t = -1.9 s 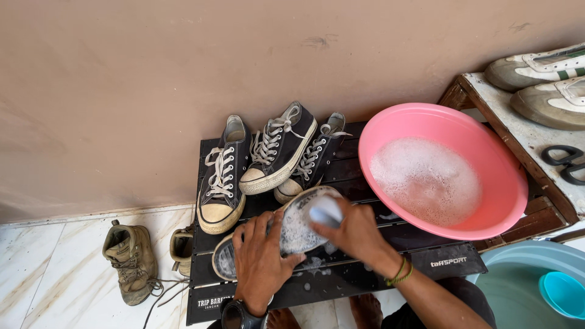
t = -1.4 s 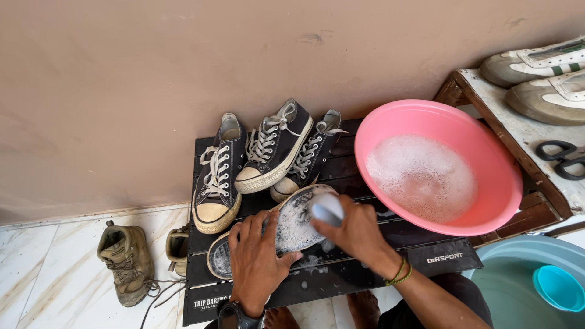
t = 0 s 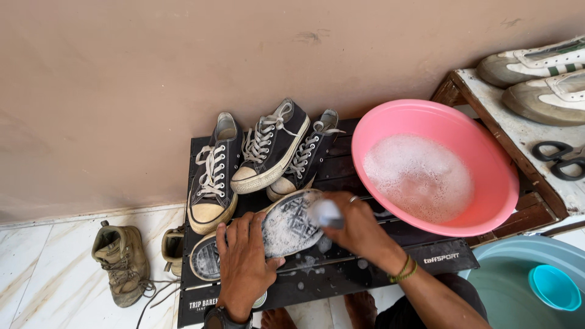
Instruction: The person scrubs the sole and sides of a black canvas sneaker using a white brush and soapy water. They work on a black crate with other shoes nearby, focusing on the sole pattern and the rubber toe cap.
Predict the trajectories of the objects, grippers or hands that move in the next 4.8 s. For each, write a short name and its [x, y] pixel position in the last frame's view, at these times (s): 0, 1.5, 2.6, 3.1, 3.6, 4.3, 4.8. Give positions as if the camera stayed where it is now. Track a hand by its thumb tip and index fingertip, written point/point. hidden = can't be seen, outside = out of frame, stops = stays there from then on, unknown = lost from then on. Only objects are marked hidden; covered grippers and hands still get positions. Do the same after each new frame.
black canvas sneaker: [267, 234] [263, 238] [279, 238] stops
white scrub brush: [325, 213] [313, 242] [309, 213] [309, 207] [315, 199] [306, 204] [303, 223]
left hand: [284, 262]/[264, 216] [284, 264]/[262, 213] [305, 259]/[277, 214] [307, 259]/[278, 214] [306, 260]/[277, 214] [302, 261]/[259, 204] [300, 261]/[267, 206]
right hand: [323, 231]/[323, 199] [330, 249]/[302, 227] [295, 233]/[303, 200] [295, 224]/[307, 189] [304, 213]/[316, 181] [293, 219]/[307, 186] [295, 242]/[297, 204]

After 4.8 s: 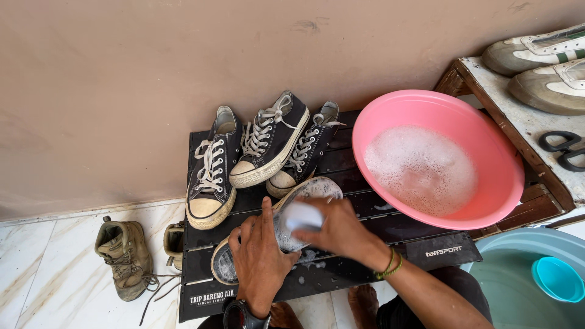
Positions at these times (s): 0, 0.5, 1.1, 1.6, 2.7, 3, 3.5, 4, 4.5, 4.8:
white scrub brush: [303, 218] [319, 190] [302, 219] [298, 220] [311, 208] [309, 208] [325, 186] [308, 210] [322, 187] [315, 199]
left hand: [300, 256]/[266, 200] [295, 255]/[267, 201] [293, 256]/[257, 199] [293, 257]/[256, 198] [294, 256]/[259, 199] [293, 256]/[259, 198] [289, 255]/[273, 206] [289, 261]/[276, 210] stops
right hand: [294, 237]/[296, 198] [305, 202]/[320, 173] [295, 240]/[295, 203] [289, 240]/[291, 201] [301, 227]/[304, 193] [297, 227]/[302, 192] [313, 198]/[324, 169] [300, 224]/[306, 189] [312, 197]/[324, 169] [306, 212]/[311, 182]

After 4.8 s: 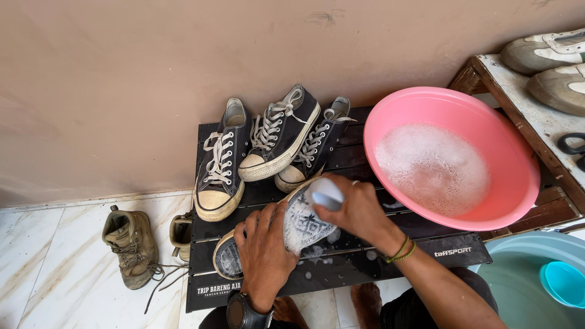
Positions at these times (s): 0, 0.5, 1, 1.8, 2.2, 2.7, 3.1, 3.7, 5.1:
black canvas sneaker: [285, 226] [284, 225] [284, 226] [274, 228] [275, 230] [268, 231] stops
white scrub brush: [325, 195] [323, 216] [316, 202] [336, 184] [332, 194] [323, 204] [335, 191] [335, 192] [327, 224]
left hand: [295, 254]/[284, 205] [294, 253]/[284, 204] [294, 253]/[283, 205] [276, 255]/[274, 206] [313, 251]/[285, 197] [308, 253]/[281, 196] stops
right hand: [316, 208]/[322, 178] [316, 234]/[311, 204] [304, 216]/[311, 183] [325, 193]/[339, 168] [322, 205]/[331, 176] [315, 217]/[318, 184] [324, 201]/[337, 172] [324, 203]/[335, 173] [335, 237]/[312, 213]

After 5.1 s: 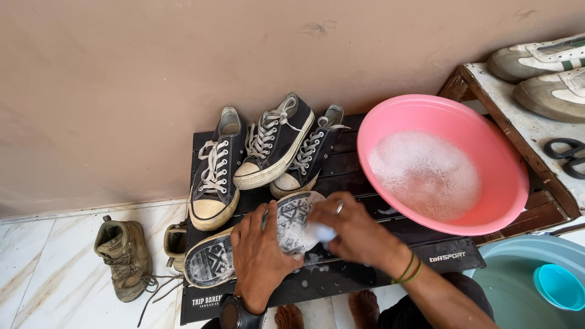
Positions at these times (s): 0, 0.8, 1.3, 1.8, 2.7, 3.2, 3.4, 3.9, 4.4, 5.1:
black canvas sneaker: [262, 238] [269, 238] [275, 237] [276, 235] [283, 234] [283, 230] [287, 226] stops
white scrub brush: [322, 230] [321, 200] [323, 198] [306, 224] [314, 219] [312, 219] [315, 208] [305, 230] [319, 201] [313, 207]
left hand: [302, 258]/[273, 203] [310, 255]/[279, 205] [318, 255]/[282, 203] [300, 260]/[278, 210] [311, 258]/[285, 210] [290, 261]/[275, 214] [298, 255]/[281, 211] [296, 254]/[281, 212] [285, 262]/[278, 215] [289, 260]/[279, 216]
right hand: [331, 243]/[308, 219] [309, 218]/[318, 183] [309, 215]/[322, 179] [294, 245]/[302, 203] [301, 238]/[307, 200] [297, 236]/[307, 201] [300, 220]/[313, 188] [293, 245]/[297, 211] [305, 212]/[322, 181] [298, 223]/[312, 188]

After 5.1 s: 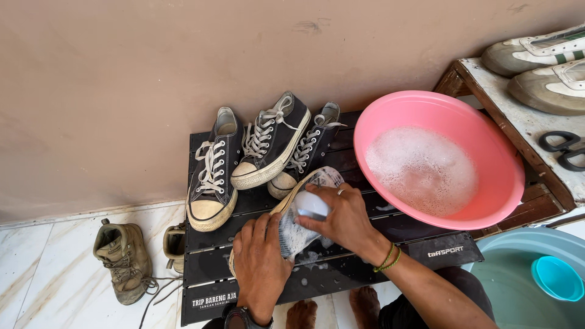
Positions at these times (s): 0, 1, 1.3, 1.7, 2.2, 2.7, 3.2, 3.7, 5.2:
black canvas sneaker: [287, 224] [287, 225] [287, 225] [280, 229] stops
white scrub brush: [311, 206] [302, 240] [303, 231] [317, 206] [308, 223] [315, 204] [301, 229] [320, 195] [300, 221]
left hand: [288, 260]/[277, 216] [279, 256]/[279, 218] [278, 256]/[279, 218] [265, 257]/[265, 219] [296, 257]/[278, 206] [296, 257]/[279, 208] [295, 257]/[278, 209] [295, 258]/[278, 208] [291, 262]/[277, 212]
right hand: [296, 222]/[309, 187] [296, 263]/[290, 224] [296, 254]/[291, 217] [308, 223]/[311, 191] [295, 242]/[298, 209] [301, 219]/[311, 185] [289, 248]/[293, 216] [305, 207]/[319, 179] [285, 236]/[296, 202]

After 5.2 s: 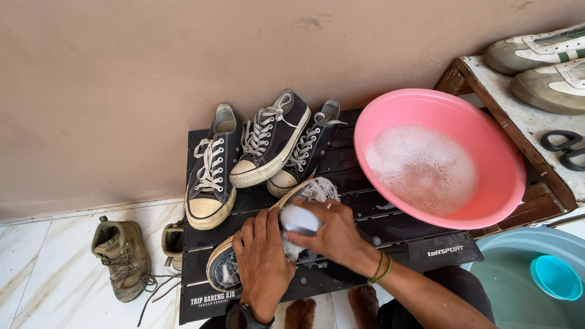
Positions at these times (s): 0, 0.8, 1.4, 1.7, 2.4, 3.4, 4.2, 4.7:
white scrub brush: [300, 220] [317, 193] [315, 191] [318, 192] [301, 216] [320, 209] [312, 208] [299, 216]
left hand: [291, 261]/[277, 211] [292, 261]/[275, 210] [292, 261]/[276, 210] [291, 261]/[276, 210] [289, 263]/[277, 211] [290, 259]/[264, 207] [288, 260]/[264, 208] [295, 257]/[272, 208]
right hand: [285, 235]/[296, 201] [300, 202]/[317, 174] [300, 202]/[314, 173] [307, 206]/[315, 173] [299, 230]/[287, 199] [318, 226]/[307, 195] [310, 227]/[303, 192] [294, 229]/[295, 196]

